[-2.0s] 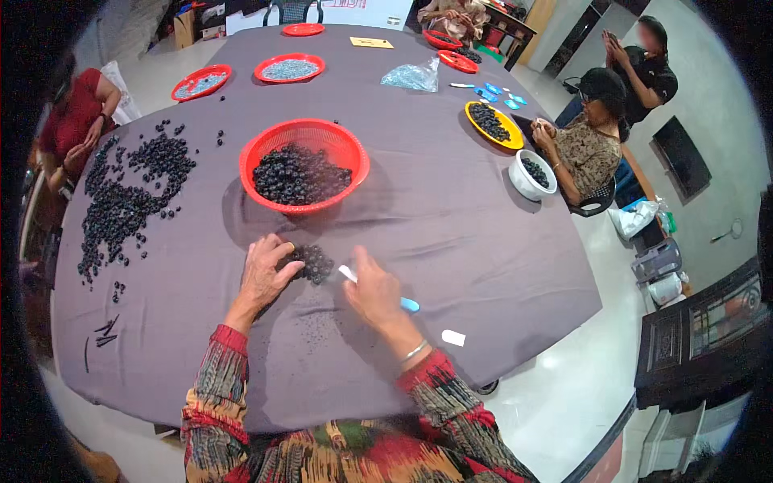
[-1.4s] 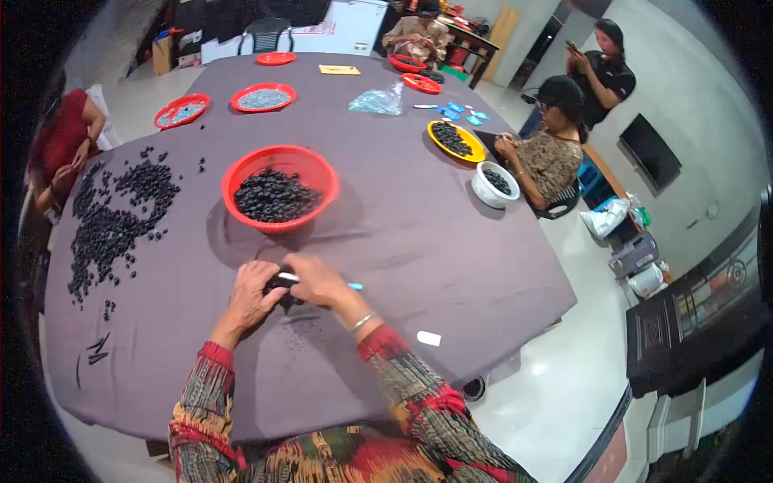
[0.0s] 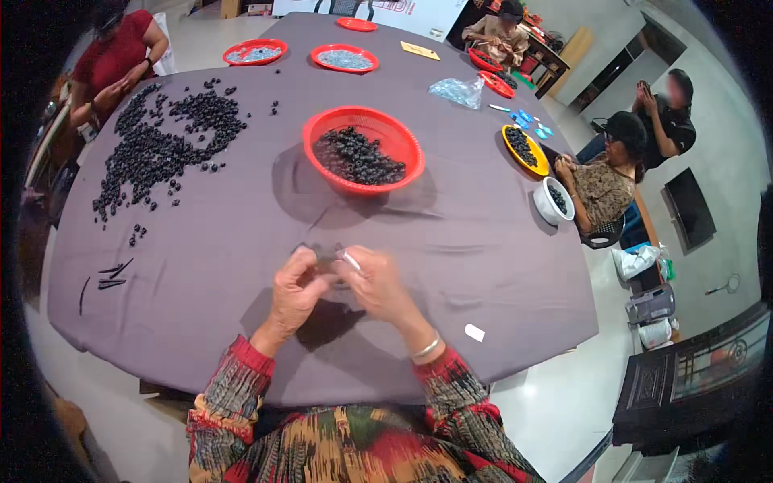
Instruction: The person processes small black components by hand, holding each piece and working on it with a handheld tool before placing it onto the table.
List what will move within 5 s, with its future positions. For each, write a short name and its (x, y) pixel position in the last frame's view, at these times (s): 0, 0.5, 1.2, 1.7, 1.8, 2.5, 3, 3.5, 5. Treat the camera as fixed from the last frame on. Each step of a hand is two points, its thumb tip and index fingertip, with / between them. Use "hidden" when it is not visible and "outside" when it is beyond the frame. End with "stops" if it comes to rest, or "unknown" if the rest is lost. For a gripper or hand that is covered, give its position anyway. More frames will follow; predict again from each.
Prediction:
craft knife with blue handle and white wrap: (353, 262) (378, 268) (377, 281) (360, 299) (363, 298) (360, 311) (364, 297) (354, 295) (351, 296)
left hand: (329, 276)/(332, 261) (342, 282)/(344, 274) (333, 278)/(339, 272) (333, 280)/(343, 276) (335, 279)/(347, 273) (332, 283)/(342, 282) (330, 278)/(337, 276) stops
right hand: (339, 265)/(342, 264) (349, 271)/(351, 274) (355, 275)/(353, 259) (344, 293)/(336, 276) (346, 291)/(340, 273) (346, 291)/(340, 279) (349, 298)/(352, 278) (353, 302)/(350, 283) (356, 296)/(350, 285)

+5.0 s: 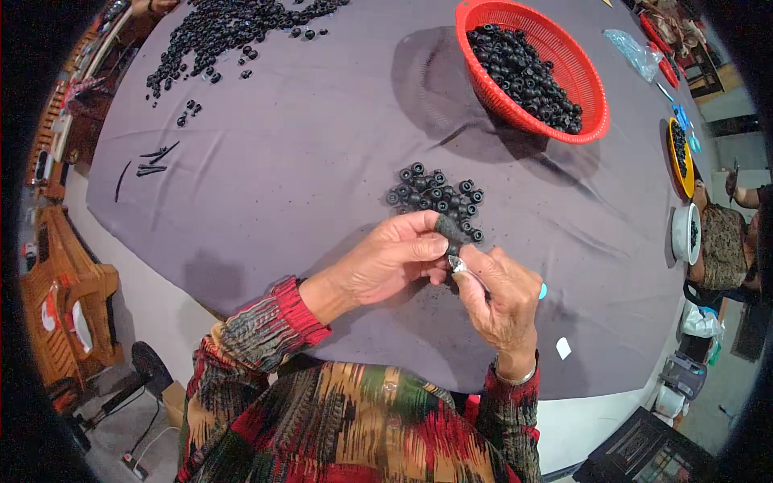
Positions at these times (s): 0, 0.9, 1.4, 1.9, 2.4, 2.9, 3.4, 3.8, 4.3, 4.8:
craft knife with blue handle and white wrap: (461, 267) (463, 263) (464, 265) (461, 266) (456, 254) (497, 274) (400, 329) (495, 236) (516, 279) (484, 283)
small black round rubber part: (453, 249) (451, 252) (451, 250) (449, 251) (448, 246) (455, 254) (394, 285) (363, 249) (330, 210) (330, 210)
small black round rubber part: hidden hidden hidden hidden hidden hidden hidden hidden (483, 258) (464, 262)
left hand: (443, 239)/(458, 232) (439, 243)/(450, 242) (438, 241)/(447, 237) (437, 243)/(445, 240) (440, 250)/(447, 246) (445, 246)/(459, 235) (385, 270)/(396, 259) (337, 216)/(333, 208) (454, 252)/(464, 249) (464, 260)/(472, 243)
right hand: (468, 268)/(467, 252) (467, 264)/(466, 254) (470, 267)/(467, 252) (466, 267)/(463, 254) (454, 260)/(457, 250) (479, 259)/(486, 233) (412, 300)/(411, 278) (486, 232)/(491, 221) (488, 266)/(493, 253) (469, 272)/(476, 257)

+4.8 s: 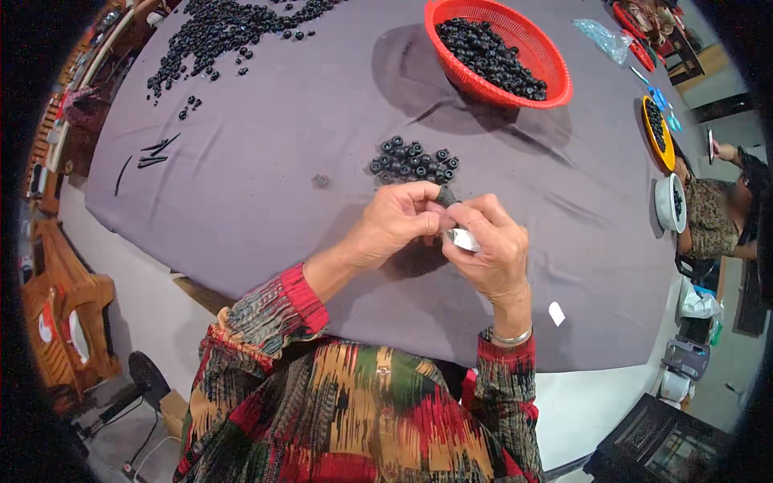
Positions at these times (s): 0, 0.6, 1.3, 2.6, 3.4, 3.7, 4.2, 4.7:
craft knife with blue handle and white wrap: (465, 239) (481, 247) (453, 266) (449, 228) (463, 206) (452, 236) (511, 209) (455, 194)
small black round rubber part: (444, 221) (449, 226) (439, 216) (439, 210) (439, 202) (440, 207) (344, 156) (327, 160)
left hand: (444, 218)/(451, 205) (443, 224)/(449, 208) (432, 214)/(437, 204) (426, 206)/(433, 201) (431, 201)/(439, 197) (433, 200)/(443, 194) (340, 160)/(344, 151) (303, 171)/(297, 159)
right hand: (450, 232)/(455, 213) (450, 235)/(454, 215) (444, 236)/(444, 216) (451, 232)/(453, 210) (458, 211)/(463, 202) (445, 222)/(449, 196) (501, 200)/(502, 195) (456, 193)/(447, 180)

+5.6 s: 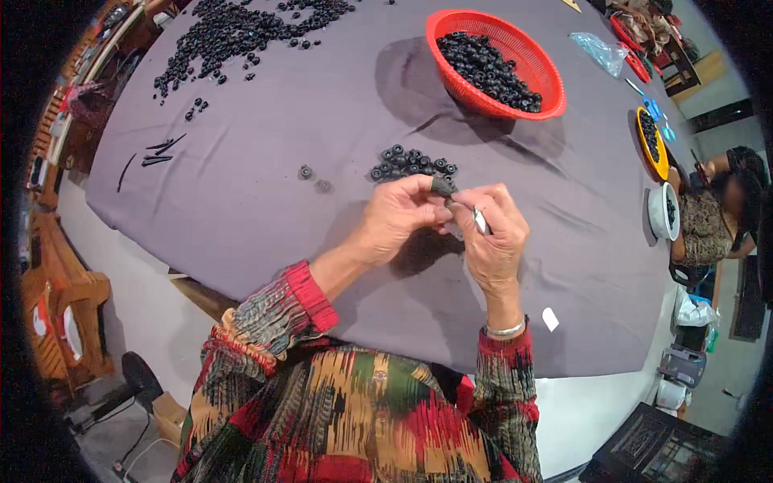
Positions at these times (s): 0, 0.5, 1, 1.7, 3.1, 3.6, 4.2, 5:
craft knife with blue handle and white wrap: (481, 221) (475, 230) (460, 242) (465, 231) (449, 227) (457, 215) (450, 225) (450, 212)
small black round rubber part: (451, 203) (447, 216) (442, 210) (434, 202) (438, 213) stops
left hand: (445, 211)/(452, 194) (443, 211)/(455, 188) (432, 205)/(439, 198) (422, 198)/(433, 190) (427, 204)/(436, 202) (431, 210)/(440, 204) (426, 202)/(435, 201) (431, 209)/(441, 207)
right hand: (458, 205)/(464, 197) (452, 224)/(447, 202) (444, 222)/(448, 197) (452, 225)/(459, 198) (448, 229)/(452, 210) (456, 218)/(457, 205) (449, 229)/(453, 211) (446, 211)/(450, 211)

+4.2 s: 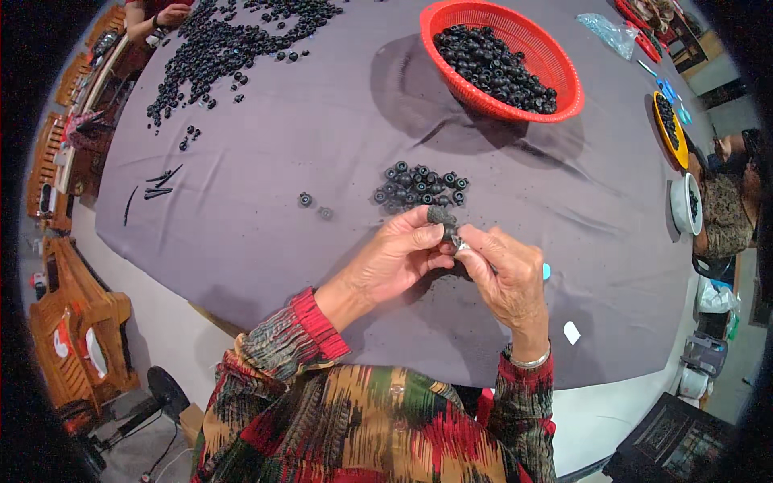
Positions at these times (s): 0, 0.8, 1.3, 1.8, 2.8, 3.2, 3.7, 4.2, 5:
craft knife with blue handle and white wrap: (464, 248) (463, 234) (463, 263) (448, 259) (446, 236) (493, 262) (482, 262) (467, 282) (456, 250)
small black round rubber part: (449, 233) (453, 238) (450, 233) (442, 216) (318, 178) (311, 190) stops
left hand: (436, 225)/(446, 222) (442, 232)/(453, 229) (442, 226)/(455, 219) (432, 211)/(438, 206) (316, 181)/(309, 176) (403, 214)/(409, 206) (450, 238)/(453, 225) (433, 228)/(443, 224) (430, 227)/(435, 223)
right hand: (463, 251)/(466, 233) (459, 234)/(463, 232) (457, 247)/(459, 221) (447, 231)/(448, 216) (444, 237)/(443, 226) (459, 247)/(464, 231) (461, 248)/(459, 230) (456, 250)/(460, 235) (454, 258)/(459, 235)

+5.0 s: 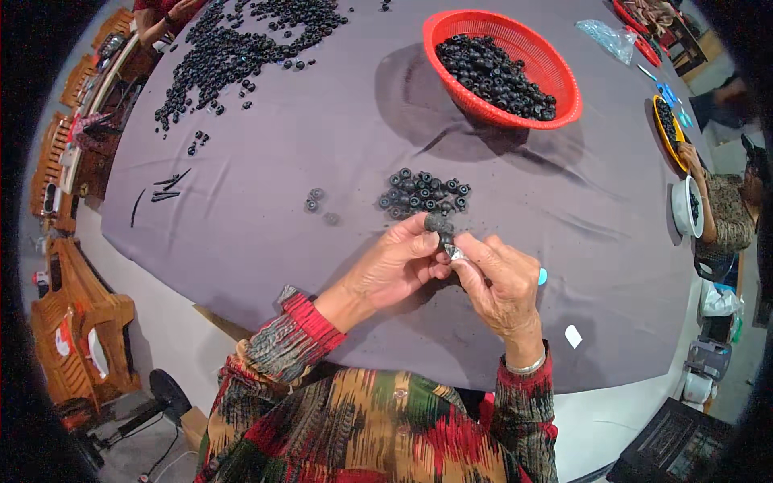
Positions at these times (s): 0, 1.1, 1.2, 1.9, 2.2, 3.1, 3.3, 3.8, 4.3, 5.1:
craft knife with blue handle and white wrap: (458, 255) (485, 236) (488, 234) (499, 267) (499, 247) (490, 245) (515, 263) (503, 274) (494, 277) (500, 279)
small black round rubber part: (444, 240) (446, 236) (446, 236) (463, 293) (425, 266) (305, 180) stops
small black round rubber part: hidden hidden hidden hidden hidden (451, 233) (473, 248) (470, 257) (468, 260) (468, 268)
left hand: (433, 232)/(437, 228) (435, 228)/(446, 229) (435, 229)/(446, 230) (466, 278)/(481, 252) (409, 279)/(415, 238) (408, 224)/(422, 222) (462, 241)/(470, 239) (458, 243)/(471, 247) (460, 253)/(472, 239) (462, 269)/(481, 236)
right hand: (456, 262)/(461, 239) (477, 242)/(474, 232) (481, 240)/(479, 229) (466, 280)/(466, 278) (474, 255)/(483, 260) (458, 239)/(457, 224) (481, 252)/(480, 239) (476, 262)/(475, 246) (470, 266)/(475, 248) (465, 279)/(464, 253)

